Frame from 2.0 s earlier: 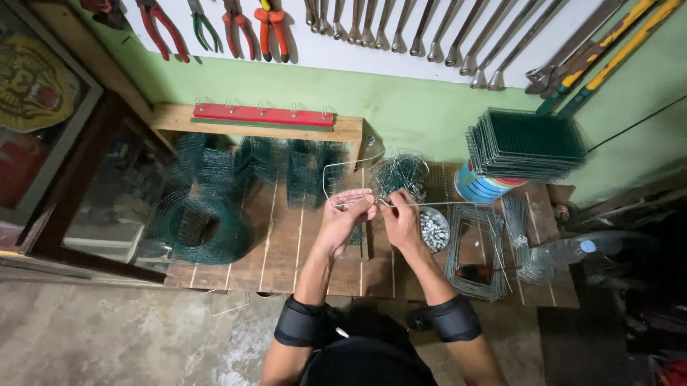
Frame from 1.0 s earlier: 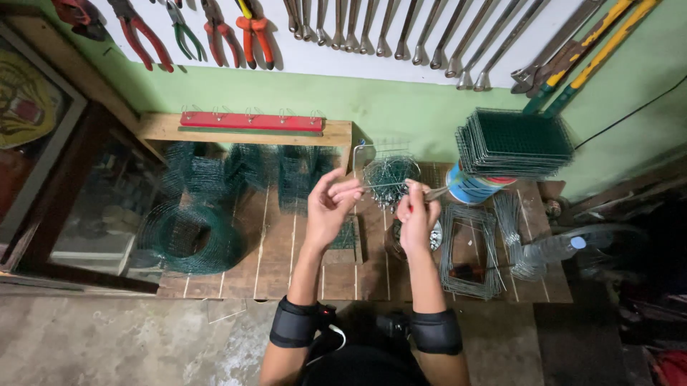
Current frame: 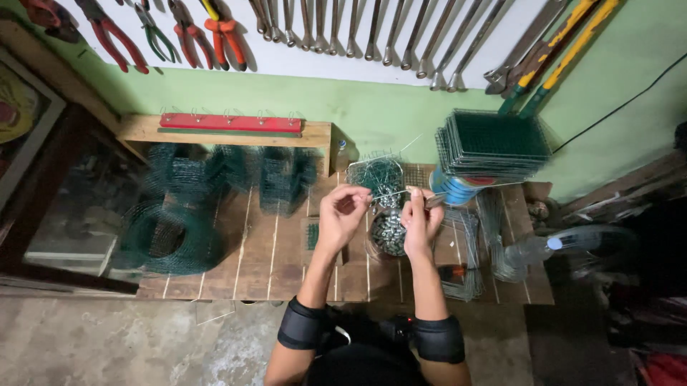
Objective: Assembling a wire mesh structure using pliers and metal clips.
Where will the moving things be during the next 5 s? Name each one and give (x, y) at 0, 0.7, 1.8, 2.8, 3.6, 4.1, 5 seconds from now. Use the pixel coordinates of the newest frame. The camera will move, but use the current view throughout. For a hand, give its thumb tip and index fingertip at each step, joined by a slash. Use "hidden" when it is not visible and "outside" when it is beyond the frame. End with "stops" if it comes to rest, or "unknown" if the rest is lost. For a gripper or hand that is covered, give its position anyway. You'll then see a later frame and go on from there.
bent wire frame with small mesh panel: (377, 177) (408, 169) (429, 186) (441, 188) (440, 184) (435, 178) (372, 164)
small red-handled pliers: (427, 202) (413, 209) hidden hidden hidden hidden (408, 191)
left hand: (367, 199)/(368, 193) (404, 199)/(401, 187) (423, 213)/(420, 200) (431, 214)/(429, 204) (437, 209)/(434, 198) (430, 203)/(427, 195) (354, 184)/(349, 168)
right hand: (417, 191)/(408, 192) (417, 206)/(408, 207) (433, 211)/(440, 202) (444, 215)/(440, 204) (438, 215)/(428, 214) (434, 206)/(425, 201) (396, 192)/(394, 188)

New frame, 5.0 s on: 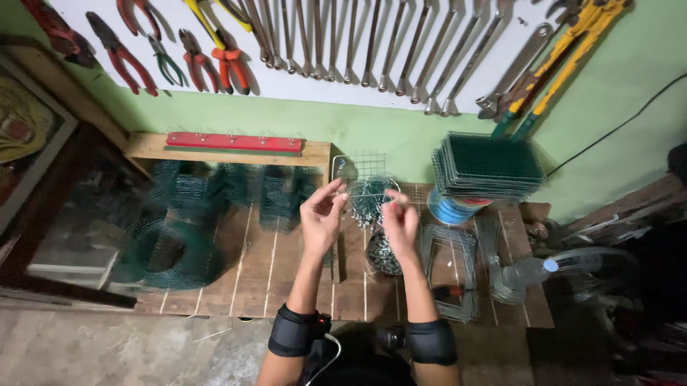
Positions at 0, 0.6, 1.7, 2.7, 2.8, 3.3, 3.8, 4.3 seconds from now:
bent wire frame with small mesh panel: (362, 177) (326, 187) (304, 187) (311, 183) (310, 184) (320, 193) (306, 196) (312, 198)
small red-handled pliers: (396, 203) (373, 220) (357, 217) hidden hidden hidden (337, 216) (334, 218)
left hand: (344, 197)/(340, 181) (332, 213)/(328, 184) (310, 205)/(311, 185) (317, 206)/(311, 187) (317, 205)/(310, 186) (308, 215)/(313, 201) (313, 222)/(309, 198) (315, 226)/(312, 201)
right hand: (385, 204)/(384, 200) (368, 207)/(358, 212) (344, 207)/(337, 213) (333, 211)/(332, 217) (332, 211)/(333, 215) (329, 210)/(326, 231) (320, 219)/(330, 207) (320, 224)/(331, 211)

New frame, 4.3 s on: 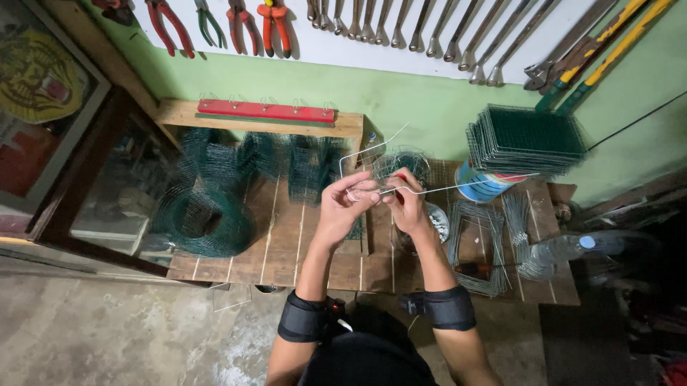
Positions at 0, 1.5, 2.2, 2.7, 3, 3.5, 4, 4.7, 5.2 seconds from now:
bent wire frame with small mesh panel: (370, 169) (365, 167) (370, 166) (373, 160) (378, 154) (424, 179) (438, 169) (442, 172) (449, 172)
small red-handled pliers: (393, 191) (392, 181) (396, 186) (399, 186) (417, 189) (471, 197) (481, 199) (490, 189) (496, 194)
left hand: (373, 198)/(369, 173) (360, 192)/(358, 168) (369, 192)/(364, 168) (378, 187)/(370, 163) (387, 180)/(376, 159) (418, 196)/(417, 190) (428, 184)/(425, 182) (444, 195)/(440, 181) (457, 201)/(454, 183)
right hand: (382, 197)/(387, 184) (377, 192)/(383, 175) (380, 192)/(393, 182) (385, 188)/(395, 184) (401, 185)/(402, 176) (454, 192)/(457, 200) (461, 194)/(455, 194) (479, 181)/(466, 182) (484, 180)/(481, 175)

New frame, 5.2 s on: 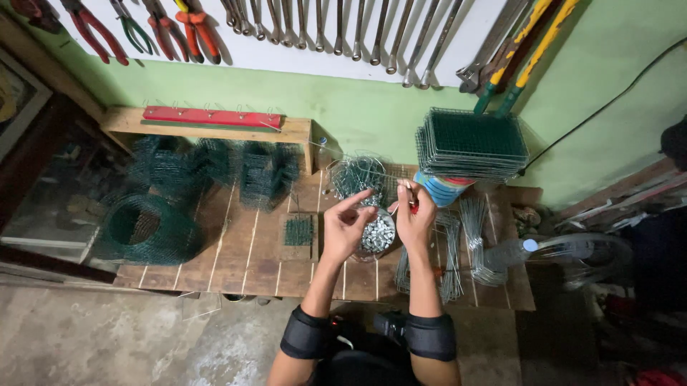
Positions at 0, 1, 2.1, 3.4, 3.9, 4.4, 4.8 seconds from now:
bent wire frame with small mesh panel: (365, 180) (366, 185) (366, 177) (357, 182) (353, 181) (318, 160) (300, 159)
small red-handled pliers: (413, 202) (418, 195) (408, 202) (409, 201) (384, 212) hidden hidden
left hand: (373, 210)/(370, 191) (371, 210)/(368, 190) (369, 209)/(365, 189) (346, 196)/(341, 186) (342, 198)/(344, 184) (305, 185)/(304, 170) (287, 186)/(287, 171)
right hand: (400, 187)/(400, 182) (405, 186)/(402, 177) (392, 197)/(389, 203) (394, 196)/(389, 204) (369, 208)/(364, 215) (321, 194)/(321, 197) (303, 193)/(307, 193)

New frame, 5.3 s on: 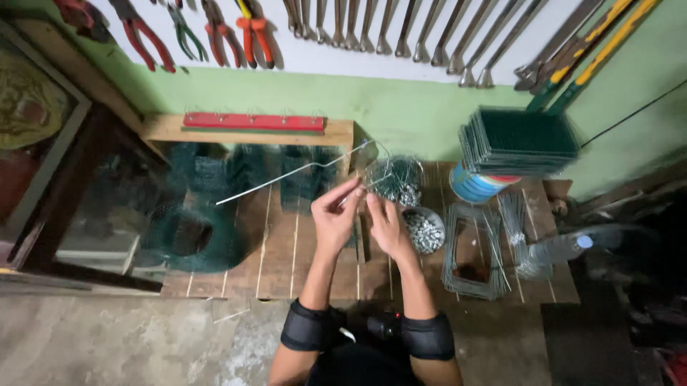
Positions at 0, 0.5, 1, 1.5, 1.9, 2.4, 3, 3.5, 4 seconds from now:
bent wire frame with small mesh panel: (369, 166) (366, 170) (361, 178) (369, 178) (368, 180) (362, 178) (368, 175) (377, 184) (380, 187)
small red-handled pliers: hidden hidden hidden (384, 200) (385, 193) (374, 208) (376, 210) (395, 188) (396, 198)
left hand: (360, 193)/(358, 179) (356, 197)/(354, 185) (349, 202)/(352, 190) (357, 209)/(356, 188) (356, 211)/(354, 191) (354, 207)/(351, 190) (357, 204)/(353, 185) (360, 209)/(361, 184) (365, 213)/(364, 193)
right hand: (373, 198)/(369, 208) (369, 199)/(370, 220) (364, 201)/(362, 221) (365, 209)/(377, 183) (361, 212)/(373, 191) (358, 206)/(363, 204) (365, 205)/(368, 207) (377, 214)/(382, 185) (375, 217)/(388, 197)

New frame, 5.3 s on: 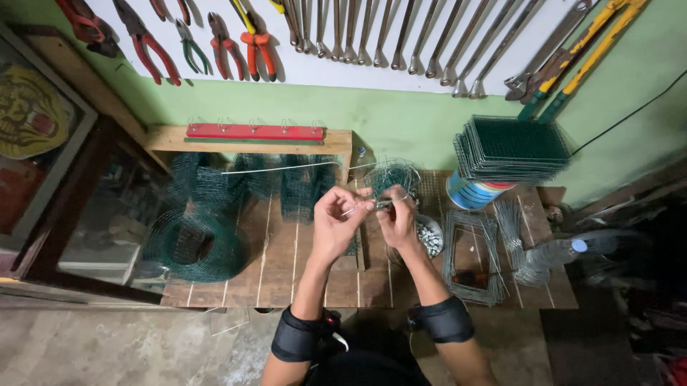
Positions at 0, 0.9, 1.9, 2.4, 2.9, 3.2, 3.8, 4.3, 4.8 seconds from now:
bent wire frame with small mesh panel: (376, 182) (409, 188) (423, 191) (436, 190) (426, 191) (425, 190) (434, 190) stops
small red-handled pliers: (389, 207) (452, 215) (468, 221) (477, 218) (475, 215) (471, 215) (469, 218) (462, 223) (462, 223)
left hand: (367, 208)/(358, 201) (409, 213)/(411, 194) (421, 212)/(409, 216) (439, 219)/(402, 178) (428, 214)/(428, 193) (425, 214)/(422, 188) (423, 208)/(411, 213) (420, 207)/(401, 217) (421, 208)/(404, 221)
right hand: (375, 211)/(382, 202) (444, 201)/(438, 210) (454, 211)/(446, 220) (465, 206)/(457, 214) (461, 207)/(452, 215) (457, 207)/(449, 215) (453, 211)/(447, 224) (447, 214)/(440, 223) (445, 216)/(439, 224)

